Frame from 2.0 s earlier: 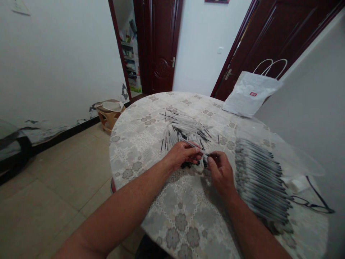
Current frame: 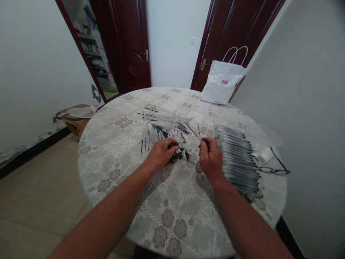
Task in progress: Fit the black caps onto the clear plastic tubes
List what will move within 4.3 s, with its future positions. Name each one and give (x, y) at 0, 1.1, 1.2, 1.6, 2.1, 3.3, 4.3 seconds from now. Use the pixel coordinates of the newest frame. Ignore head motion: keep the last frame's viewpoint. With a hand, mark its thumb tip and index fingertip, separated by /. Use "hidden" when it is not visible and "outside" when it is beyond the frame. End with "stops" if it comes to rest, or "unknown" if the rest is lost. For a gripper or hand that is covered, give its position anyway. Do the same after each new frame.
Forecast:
clear plastic pen tube: (195, 135) (187, 139) (187, 141) (177, 143) (175, 143) (173, 143) (233, 136)
left hand: (180, 148)/(180, 146) (177, 148)/(185, 143) (178, 148)/(185, 144) (184, 155)/(187, 154) (174, 144)/(171, 140) (164, 133)/(161, 134) (177, 143)/(175, 145)
right hand: (203, 143)/(201, 140) (196, 146)/(194, 144) (194, 147)/(192, 146) (188, 149)/(185, 148) (188, 151)/(186, 149) (185, 149)/(183, 152) (240, 138)/(238, 139)

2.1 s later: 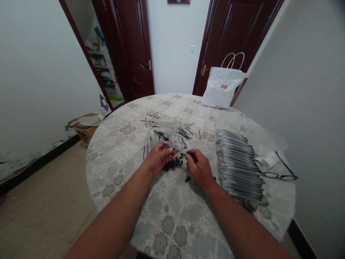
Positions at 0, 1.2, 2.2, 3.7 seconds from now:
clear plastic pen tube: (176, 148) (174, 148) (234, 140) hidden
left hand: (174, 150)/(172, 146) (165, 140)/(162, 140) (177, 149)/(176, 151) (182, 161)/(183, 155)
right hand: (188, 156)/(186, 155) (185, 154)/(184, 158) (241, 142)/(240, 143) (216, 179)/(212, 177)

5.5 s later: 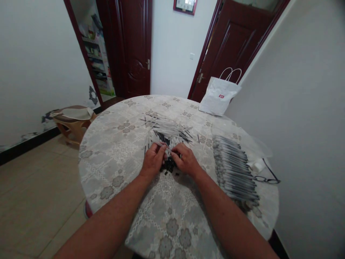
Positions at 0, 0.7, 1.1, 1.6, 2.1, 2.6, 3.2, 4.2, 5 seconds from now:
thin black ink refill: (198, 138) (198, 138) (198, 137) (186, 146) (187, 150) (189, 155) (179, 150) hidden hidden
right hand: (174, 152)/(172, 152) (202, 142)/(201, 141) (198, 142)/(199, 143) (184, 150)/(184, 149) (181, 153)/(182, 152) (179, 155)/(179, 153) (189, 152)/(190, 144) (177, 168)/(176, 168) (182, 153)/(183, 150)

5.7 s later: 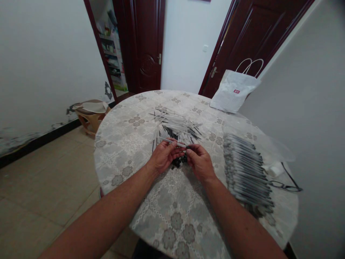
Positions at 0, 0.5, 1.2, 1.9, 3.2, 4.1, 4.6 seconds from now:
left hand: (178, 143)/(176, 142) (178, 143)/(176, 142) (179, 144)/(176, 142) (180, 145)/(179, 144) (181, 146)/(179, 146) stops

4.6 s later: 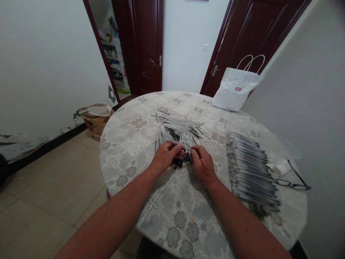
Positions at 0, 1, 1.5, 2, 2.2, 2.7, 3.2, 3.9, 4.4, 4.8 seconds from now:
clear plastic pen tube: (179, 145) (211, 134) (208, 136) (202, 137) (198, 144) (199, 149) (199, 149) (195, 150) (199, 151) (232, 149)
left hand: (182, 145)/(182, 147) (201, 154)/(202, 155) (195, 146)/(197, 145) (182, 138)/(181, 136) (183, 139)/(183, 137) (186, 141)/(187, 142) (185, 140)/(186, 141) (186, 141)/(187, 143) (191, 145)/(190, 145) (194, 150)/(193, 149)
right hand: (193, 151)/(191, 150) (213, 145)/(214, 145) (212, 144)/(212, 143) (214, 143)/(211, 141) (215, 153)/(213, 150) (215, 157)/(213, 153) (214, 159)/(212, 155) (209, 161)/(205, 155) (207, 157)/(203, 155) (233, 151)/(230, 150)

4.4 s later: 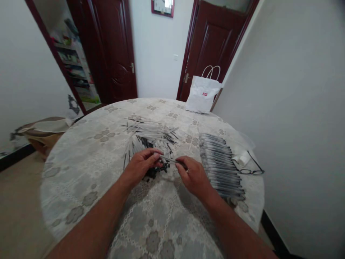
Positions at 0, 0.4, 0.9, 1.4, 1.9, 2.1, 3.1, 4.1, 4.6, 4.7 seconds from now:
clear plastic pen tube: (170, 160) (202, 151) (214, 141) hidden hidden hidden hidden hidden hidden hidden
left hand: (160, 155)/(162, 154) (165, 160)/(165, 158) (156, 155)/(156, 155) (151, 154)/(153, 153) (137, 149)/(140, 146) (133, 148)/(137, 145) (150, 149)/(150, 151) (149, 148)/(148, 148) (142, 144)/(142, 147) (142, 144)/(142, 147)
right hand: (178, 165)/(175, 163) (203, 154)/(201, 153) (222, 144)/(220, 143) (181, 164)/(177, 162) (154, 171)/(152, 166) (145, 172)/(146, 168) (169, 154)/(166, 150) (181, 157)/(182, 157) (177, 152)/(176, 151) (176, 153)/(175, 152)

